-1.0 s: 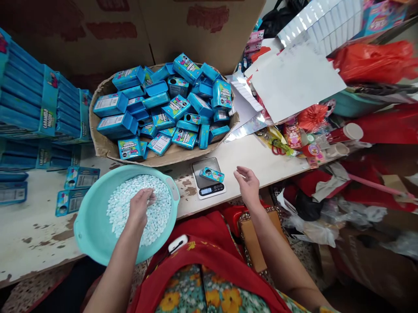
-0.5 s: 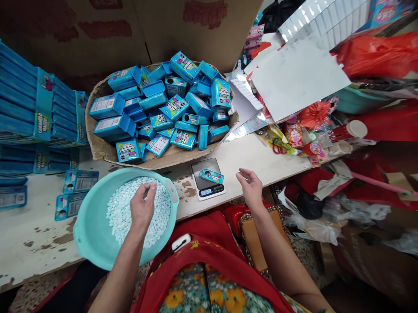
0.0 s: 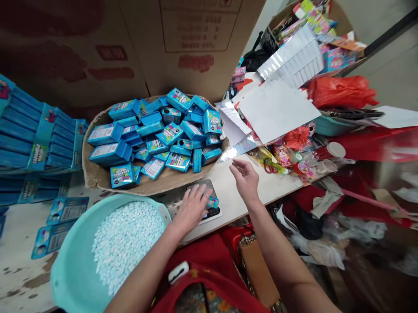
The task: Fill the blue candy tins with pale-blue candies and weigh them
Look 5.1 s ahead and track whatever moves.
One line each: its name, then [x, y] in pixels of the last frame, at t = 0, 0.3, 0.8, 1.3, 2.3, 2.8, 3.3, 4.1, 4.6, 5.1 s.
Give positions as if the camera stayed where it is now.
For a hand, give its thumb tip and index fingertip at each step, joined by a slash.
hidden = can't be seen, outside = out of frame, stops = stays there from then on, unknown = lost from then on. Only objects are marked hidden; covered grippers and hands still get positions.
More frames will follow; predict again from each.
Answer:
blue candy tin: [211, 202] [211, 202] [206, 201] [164, 226] [60, 260] [2, 279] stops
blue candy tin: [193, 130] [193, 130] [193, 130] [193, 130] [193, 130] [193, 127] [187, 196] [175, 202] [143, 239] [141, 246]
handful of pale-blue candies: hidden hidden hidden hidden hidden hidden hidden [118, 259] [82, 278] [89, 282]
left hand: [207, 209]/[213, 193] [152, 220]/[151, 214] [151, 240]/[151, 238] [141, 237]/[150, 232] unknown
right hand: [233, 168]/[234, 163] [230, 187]/[231, 183] [204, 209]/[208, 198] [161, 239]/[158, 225] [170, 173]/[174, 160] [185, 134]/[190, 135] [173, 217]/[178, 198] [171, 202]/[140, 206] [126, 269]/[129, 249] [127, 270]/[120, 259]

